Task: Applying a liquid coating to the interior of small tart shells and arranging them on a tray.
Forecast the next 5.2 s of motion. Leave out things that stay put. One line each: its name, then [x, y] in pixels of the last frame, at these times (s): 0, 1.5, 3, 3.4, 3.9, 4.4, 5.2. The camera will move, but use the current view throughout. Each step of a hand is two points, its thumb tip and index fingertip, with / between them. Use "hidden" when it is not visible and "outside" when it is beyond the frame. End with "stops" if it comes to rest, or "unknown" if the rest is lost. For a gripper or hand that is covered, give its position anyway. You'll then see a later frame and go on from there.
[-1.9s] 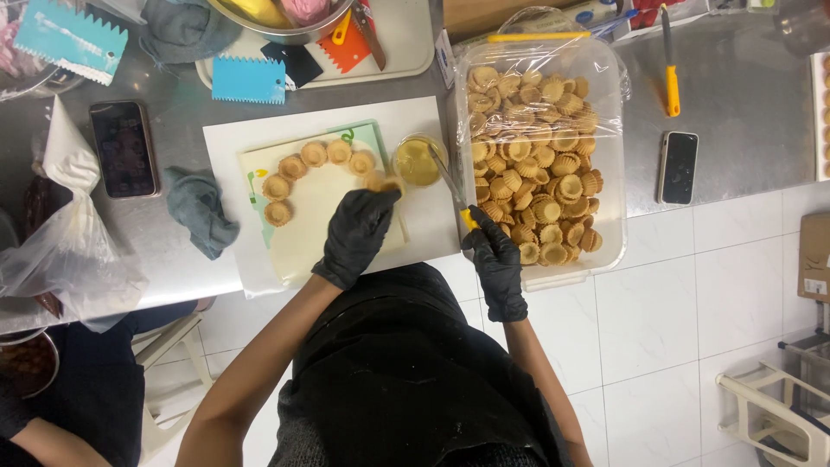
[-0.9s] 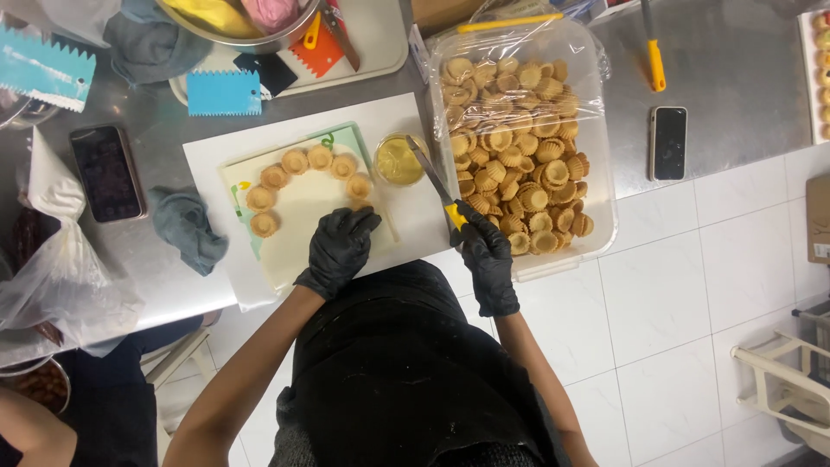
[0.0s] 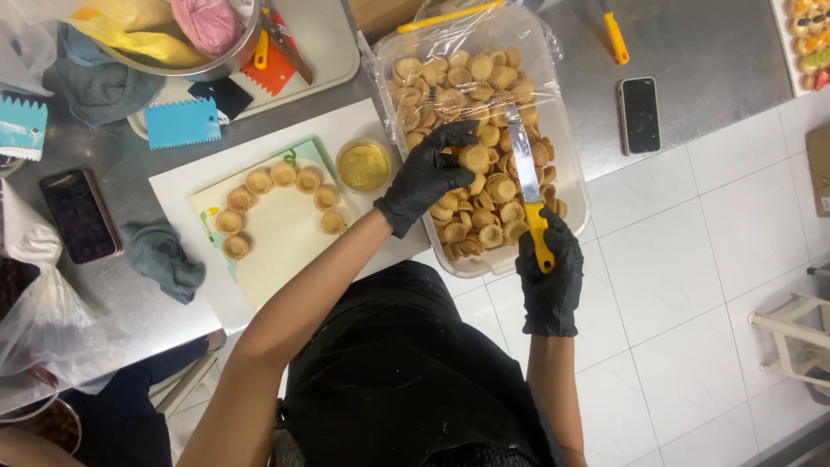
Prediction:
yellow-handled palette knife: [530, 192] [419, 214] [573, 181] [614, 208] [582, 202] [378, 199] [406, 215]
small tart shell: [475, 158] [336, 169] hidden [330, 246] stops
small tart shell: hidden hidden hidden hidden [513, 178] [338, 214] [354, 175]
left hand: [471, 179]/[476, 133] [320, 191]/[322, 160] [373, 236]/[384, 222] [495, 189]/[517, 177] [523, 183]/[514, 176] [328, 229]/[328, 226] [341, 185]/[349, 180]
right hand: [553, 235]/[542, 215] [458, 258]/[448, 229] [589, 225]/[574, 208] [622, 247]/[605, 243] [595, 240]/[581, 225] [393, 215]/[389, 197] [435, 246]/[428, 223]

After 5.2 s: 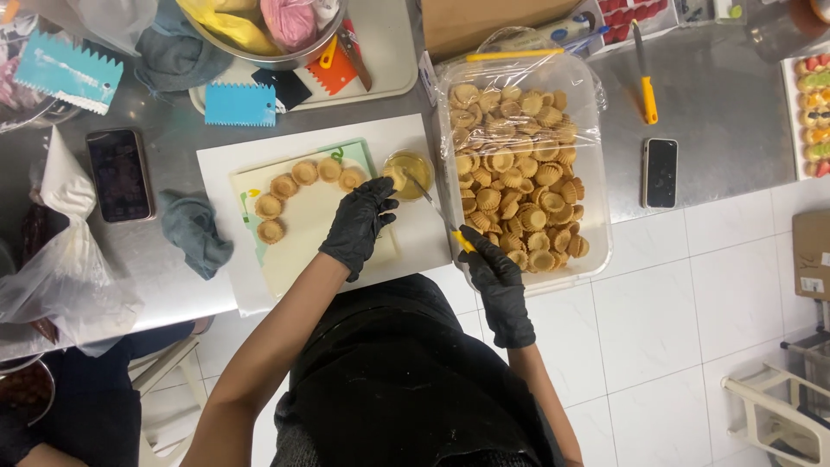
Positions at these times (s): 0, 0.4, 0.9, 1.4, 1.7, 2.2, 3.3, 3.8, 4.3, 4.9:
yellow-handled palette knife: [447, 223] [445, 219] [437, 214] [441, 218] [444, 217] [443, 213] [419, 213] [431, 202] [445, 224] [449, 214]
small tart shell: [393, 179] [401, 180] [395, 181] [415, 171] [409, 206] [339, 261] stops
small tart shell: hidden hidden hidden hidden hidden hidden hidden [535, 219] [383, 174] [392, 178]
left hand: [384, 186]/[390, 183] [387, 184]/[395, 184] [392, 180]/[396, 181] [396, 186]/[403, 178] [400, 226]/[397, 209] [335, 271]/[336, 266] [537, 222]/[536, 210] [532, 245]/[549, 196] [385, 193]/[380, 164] [390, 196]/[392, 162]
right hand: [471, 256]/[467, 234] [457, 262]/[455, 229] [451, 260]/[450, 228] [450, 256]/[448, 224] [459, 245]/[456, 222] [462, 240]/[456, 222] [450, 253]/[450, 243] [454, 261]/[454, 245] [467, 267]/[466, 233] [473, 250]/[467, 225]

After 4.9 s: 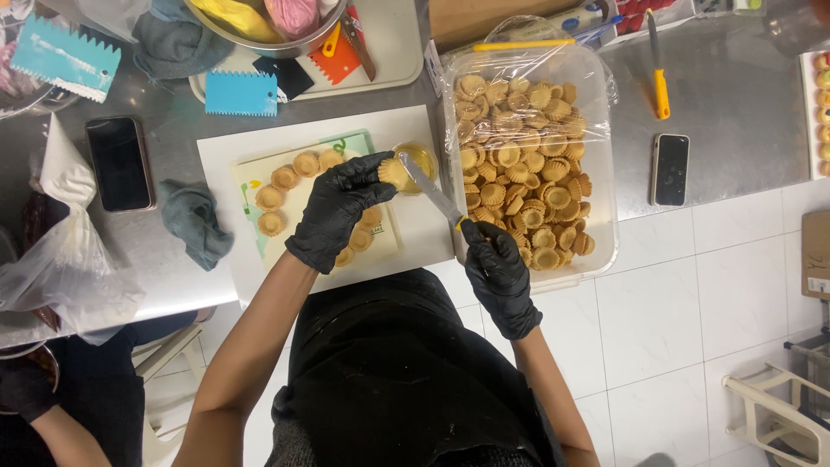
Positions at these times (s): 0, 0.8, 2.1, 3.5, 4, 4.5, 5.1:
yellow-handled palette knife: [450, 211] [441, 206] [422, 206] [454, 195] [454, 200] [455, 202] [440, 198]
small tart shell: [393, 174] [313, 257] stops
small tart shell: hidden hidden hidden [405, 159] [398, 147] [410, 145] [349, 205]
left hand: [390, 193]/[393, 158] [304, 280]/[317, 263] [517, 216]/[523, 208] [390, 170]/[397, 164] [396, 158]/[399, 157] [391, 158]/[403, 151] [344, 264]/[353, 248]
right hand: [474, 249]/[468, 223] [455, 243]/[452, 213] [432, 258]/[442, 234] [483, 251]/[473, 217] [477, 250]/[470, 222] [474, 242]/[470, 214] [456, 238]/[451, 207]

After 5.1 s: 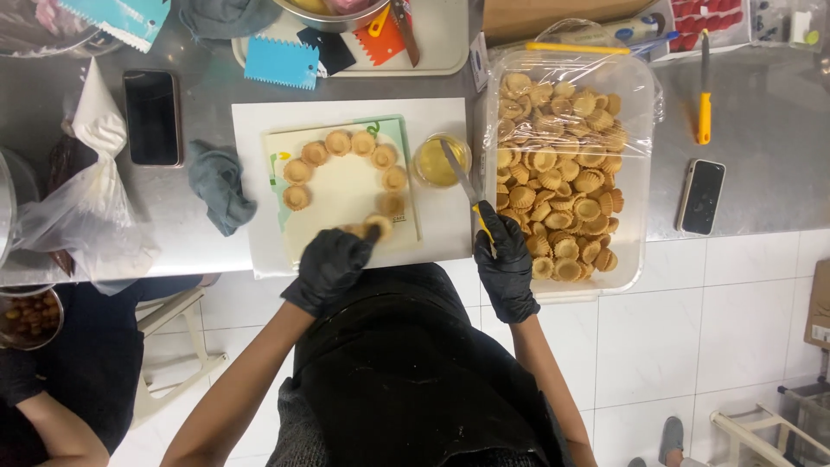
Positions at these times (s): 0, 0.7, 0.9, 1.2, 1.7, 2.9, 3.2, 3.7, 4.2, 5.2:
yellow-handled palette knife: [471, 195] [465, 193] [466, 194] [462, 195] [446, 195] [488, 194] [473, 202] [465, 198] [447, 192] [450, 199]
small tart shell: [375, 190] [312, 235] stops
small tart shell: hidden hidden hidden hidden hidden [433, 153] [428, 154] [440, 190] [273, 224] [292, 226]
left hand: [364, 248]/[376, 234] [313, 254]/[308, 243] [310, 258]/[314, 237] [395, 235]/[416, 200] [569, 213]/[572, 203] [420, 167]/[422, 162] [421, 162]/[423, 165] [431, 208]/[426, 190] [277, 248]/[276, 232] [287, 243]/[278, 242]
right hand: [480, 237]/[482, 205] [473, 235]/[474, 206] [475, 238]/[476, 206] [475, 237]/[475, 205] [477, 249]/[487, 229] [502, 245]/[505, 214] [493, 252]/[490, 221] [476, 238]/[477, 205] [455, 228]/[454, 198] [292, 200]/[294, 181]

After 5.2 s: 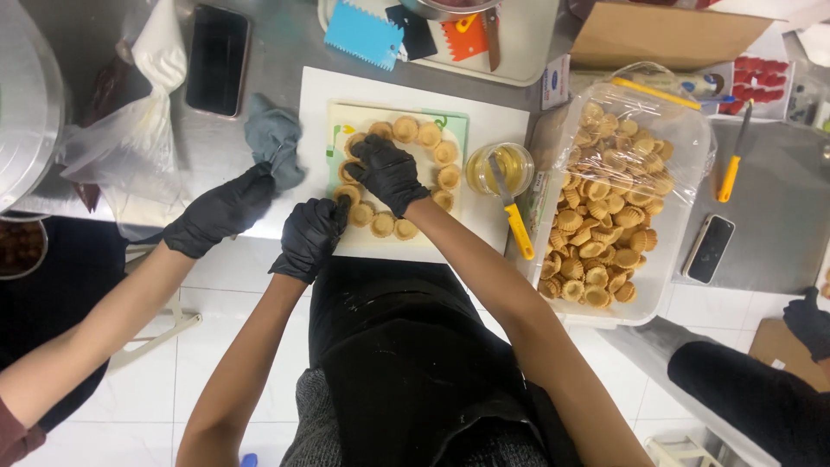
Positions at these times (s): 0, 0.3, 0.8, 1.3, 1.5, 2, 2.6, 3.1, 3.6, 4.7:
yellow-handled palette knife: [508, 204] [508, 204] [508, 204] [508, 204] [508, 204] [508, 204] [508, 204] [508, 204] [508, 204] [524, 208]
left hand: [342, 212]/[333, 210] [347, 207]/[337, 202] [343, 205]/[341, 194] [341, 206]/[351, 196] [341, 205]/[349, 197] [352, 190]/[353, 175] [354, 192]/[360, 167] [330, 167]/[326, 153] [376, 139]/[390, 116] [566, 153]/[571, 124]
right hand: [350, 169]/[356, 150] [351, 171]/[357, 151] [347, 168]/[353, 155] [352, 166]/[357, 153] [352, 167]/[356, 152] [428, 185]/[427, 172] [438, 230]/[439, 207] [446, 232]/[453, 203] [477, 243]/[487, 218] [524, 232]/[537, 209]

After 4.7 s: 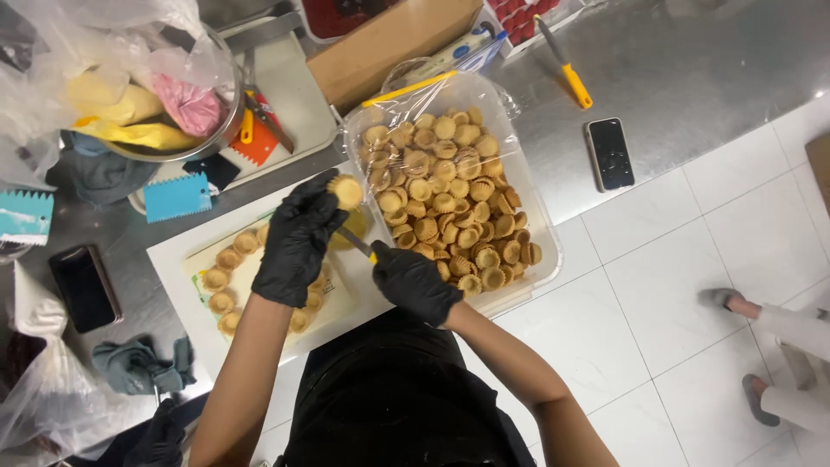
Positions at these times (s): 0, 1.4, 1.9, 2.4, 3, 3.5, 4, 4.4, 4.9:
yellow-handled palette knife: [367, 250] [377, 270] [376, 257] [370, 258] [352, 260] [350, 267] [382, 250] [380, 245] [395, 241]
small tart shell: [344, 192] [384, 206] [277, 258] [274, 249] [294, 252] stops
grey-blue cloth: [143, 365] [143, 365] [143, 365] [143, 365] [104, 376] [49, 421] [99, 387] stops
piping bag of white cream: [41, 319] [41, 319] [41, 319] [41, 319] [41, 319] [36, 341] [44, 307] stops
left hand: [329, 202]/[325, 177] [373, 228]/[368, 207] [277, 272]/[270, 270] [267, 269]/[272, 262] [167, 375]/[146, 358] [69, 405]/[57, 404] [327, 264]/[338, 243] [480, 201]/[480, 199] [467, 236]/[465, 220]
right hand: [378, 270]/[376, 245] [388, 298]/[372, 264] [393, 293]/[376, 262] [383, 289]/[368, 261] [363, 282]/[351, 260] [354, 284]/[343, 261] [386, 273]/[381, 253] [397, 286]/[397, 256] [421, 283]/[420, 273]

